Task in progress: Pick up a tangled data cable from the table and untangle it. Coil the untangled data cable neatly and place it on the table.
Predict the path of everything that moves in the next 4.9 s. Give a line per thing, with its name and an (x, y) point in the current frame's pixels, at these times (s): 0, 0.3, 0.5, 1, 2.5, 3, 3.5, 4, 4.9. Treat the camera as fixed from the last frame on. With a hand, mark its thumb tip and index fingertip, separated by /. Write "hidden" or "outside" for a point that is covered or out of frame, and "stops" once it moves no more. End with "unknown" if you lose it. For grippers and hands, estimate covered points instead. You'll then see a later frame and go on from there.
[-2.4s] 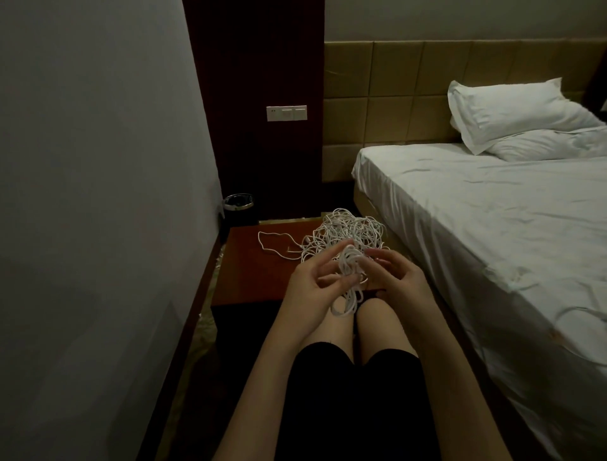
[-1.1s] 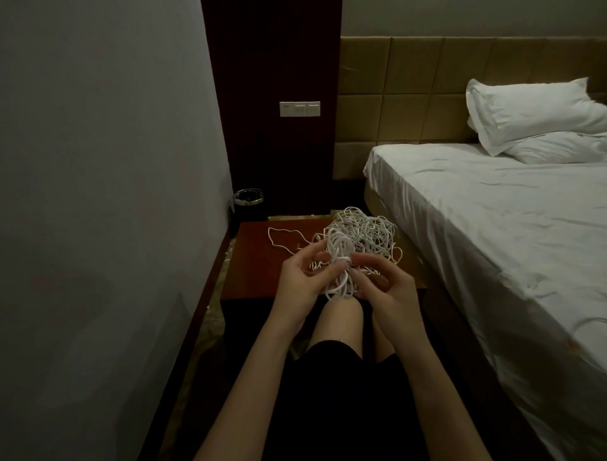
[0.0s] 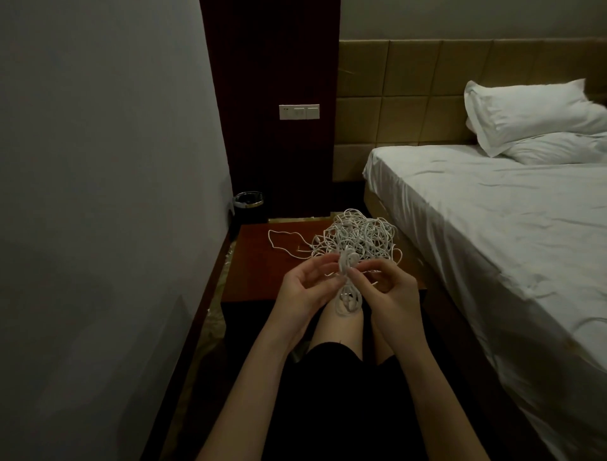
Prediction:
small coiled white data cable: (349, 280) (334, 273) (321, 269) (278, 260) (256, 258) stops
long white data cable: hidden hidden hidden hidden hidden (326, 238) (319, 171) (334, 130) (346, 148)
left hand: (346, 279)/(343, 255) (327, 268)/(326, 253) (314, 265)/(313, 256) (274, 263)/(273, 254) (318, 258)/(314, 254) (319, 234)/(318, 237) (304, 149)/(308, 150) (336, 173)/(333, 172) (331, 147)/(332, 152)
right hand: (348, 271)/(351, 269) (343, 276)/(341, 267) (333, 274)/(327, 265) (281, 261)/(283, 256) (336, 245)/(332, 246) (338, 235)/(336, 229) (325, 191)/(323, 198) (325, 124)/(321, 127) (332, 153)/(328, 159)

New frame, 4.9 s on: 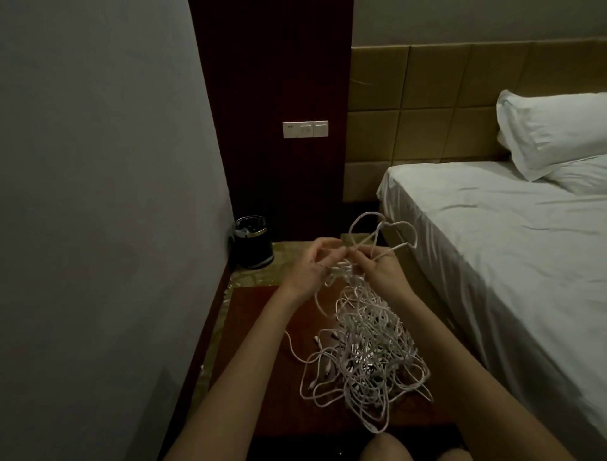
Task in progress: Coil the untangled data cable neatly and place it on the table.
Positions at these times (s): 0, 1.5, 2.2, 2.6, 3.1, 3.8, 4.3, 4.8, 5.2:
long white data cable: (368, 244) (432, 185) (470, 181) (411, 200) (407, 224) (446, 361) outside outside outside
left hand: (347, 246)/(347, 245) (334, 257)/(339, 243) (338, 259)/(345, 262) (321, 196)/(346, 204) (329, 246)/(339, 231) (412, 419)/(430, 431) (394, 442)/(414, 450) (351, 460)/outside outside/(330, 450)
right hand: (347, 249)/(341, 259) (424, 159)/(410, 176) (457, 156)/(444, 164) (413, 170)/(400, 162) (416, 186)/(415, 192) (456, 287)/(432, 294) (418, 450)/(412, 436) outside outside

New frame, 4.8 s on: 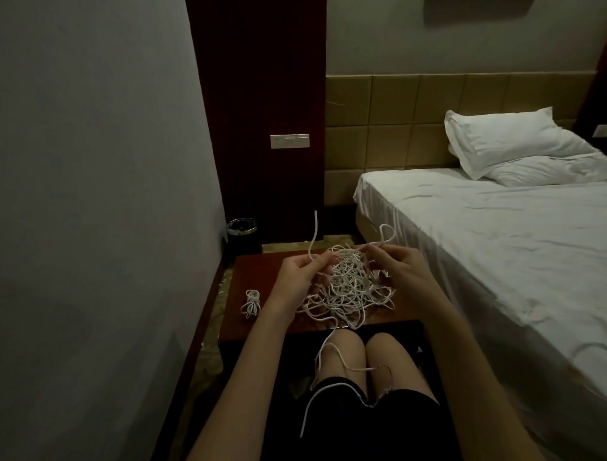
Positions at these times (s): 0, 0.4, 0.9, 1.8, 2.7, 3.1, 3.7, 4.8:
long white data cable: (343, 304) (328, 319) (334, 325) (305, 278) (290, 268) (344, 312) (364, 319) (356, 292)
left hand: (331, 252)/(339, 263) (334, 252)/(320, 243) (362, 269)/(368, 286) (320, 255)/(329, 261) (275, 238)/(282, 248) (302, 240)/(311, 230) (360, 268)/(369, 264) (326, 274)/(327, 291)
right hand: (365, 248)/(353, 253) (349, 262)/(346, 272) (354, 281)/(347, 296) (362, 264)/(351, 268) (367, 282)/(348, 278) (355, 275)/(341, 292) (359, 270)/(343, 287) (372, 272)/(360, 281)

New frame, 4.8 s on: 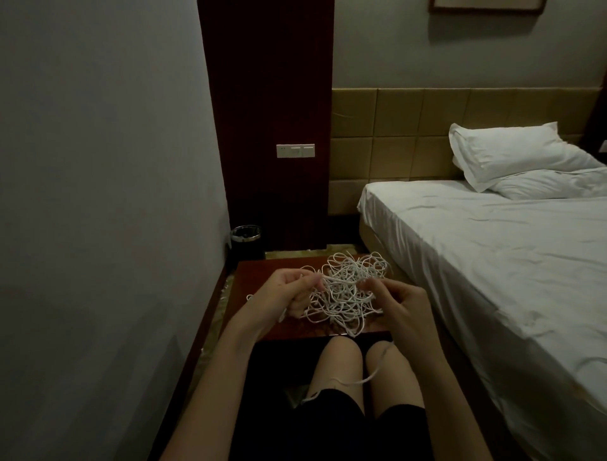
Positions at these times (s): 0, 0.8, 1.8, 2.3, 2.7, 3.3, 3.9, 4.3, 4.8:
long white data cable: (351, 295) (337, 302) (318, 313) (321, 307) (343, 315) (317, 301) (317, 317) (332, 326) (324, 305)
left hand: (322, 276)/(322, 293) (324, 258)/(354, 274) (265, 245)/(271, 266) (332, 258)/(339, 291) (350, 276)/(330, 301) (311, 258)/(322, 285) (340, 280)/(344, 319) (350, 301)/(356, 324) (329, 269)/(320, 297)
right hand: (368, 275)/(356, 284) (344, 286)/(335, 318) (337, 323)/(333, 324) (317, 310)/(318, 314) (357, 299)/(350, 286) (321, 305)/(326, 306) (329, 331)/(329, 329) (350, 325)/(354, 327) (363, 293)/(356, 293)

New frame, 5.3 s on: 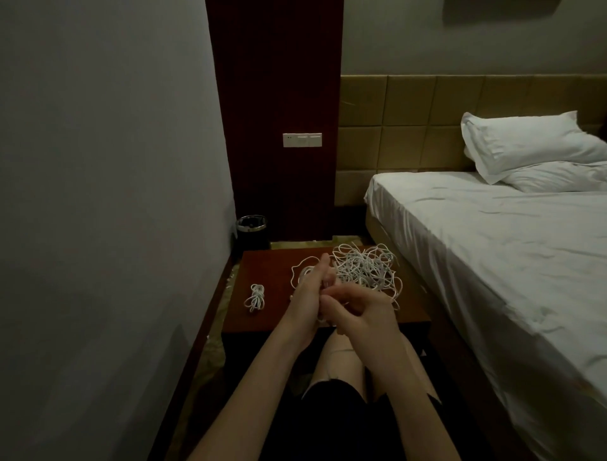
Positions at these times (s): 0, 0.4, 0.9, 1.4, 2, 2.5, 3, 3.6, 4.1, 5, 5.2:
long white data cable: (318, 293) (302, 289) (311, 304) (317, 295) (313, 290) (304, 288) (316, 308) (327, 325) (313, 305) (307, 286) (297, 289)
left hand: (330, 253)/(331, 289) (298, 241)/(305, 270) (335, 261)/(334, 299) (324, 261)/(334, 289) (345, 263)/(324, 291) (310, 247)/(309, 278) (338, 269)/(326, 301) (360, 295)/(354, 320) (338, 276)/(320, 302) (318, 255)/(320, 282) (300, 247)/(302, 276)
right hand: (320, 299)/(315, 298) (309, 309)/(312, 333) (324, 317)/(316, 313) (360, 307)/(352, 322) (316, 302)/(312, 325) (307, 317)/(318, 349) (329, 331)/(324, 333) (338, 333)/(347, 327) (351, 306)/(348, 313) (312, 319)/(311, 324) (310, 317)/(313, 315)

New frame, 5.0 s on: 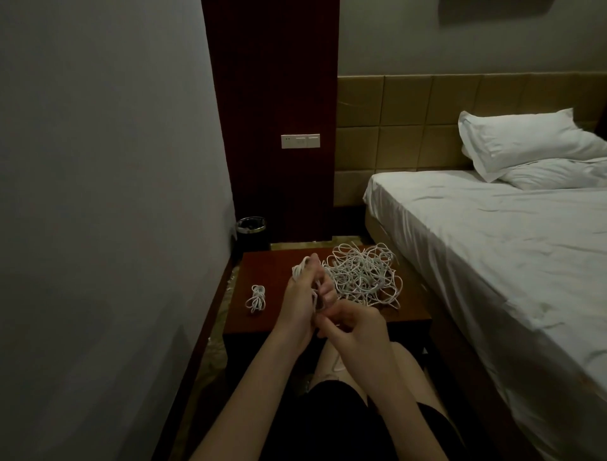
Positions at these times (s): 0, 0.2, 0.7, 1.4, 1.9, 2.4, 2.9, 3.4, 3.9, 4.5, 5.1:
long white data cable: (308, 285) (299, 288) (317, 297) (303, 301) (329, 320) (313, 306) (322, 300) (305, 300) (308, 305) (326, 330) (328, 336)
left hand: (318, 254)/(321, 281) (300, 247)/(303, 276) (335, 263)/(332, 299) (318, 256)/(310, 288) (357, 292)/(349, 318) (335, 278)/(322, 304) (341, 269)/(337, 300) (302, 260)/(314, 279) (326, 264)/(320, 295) (357, 303)/(353, 330) (367, 320)/(364, 340)
right hand: (314, 318)/(312, 323) (311, 316)/(315, 314) (313, 326)/(310, 320) (340, 314)/(343, 333) (338, 325)/(338, 326) (353, 299)/(352, 309) (328, 307)/(319, 309) (318, 320)/(310, 324) (325, 343)/(327, 348) (352, 327)/(347, 323) (350, 330)/(341, 306)

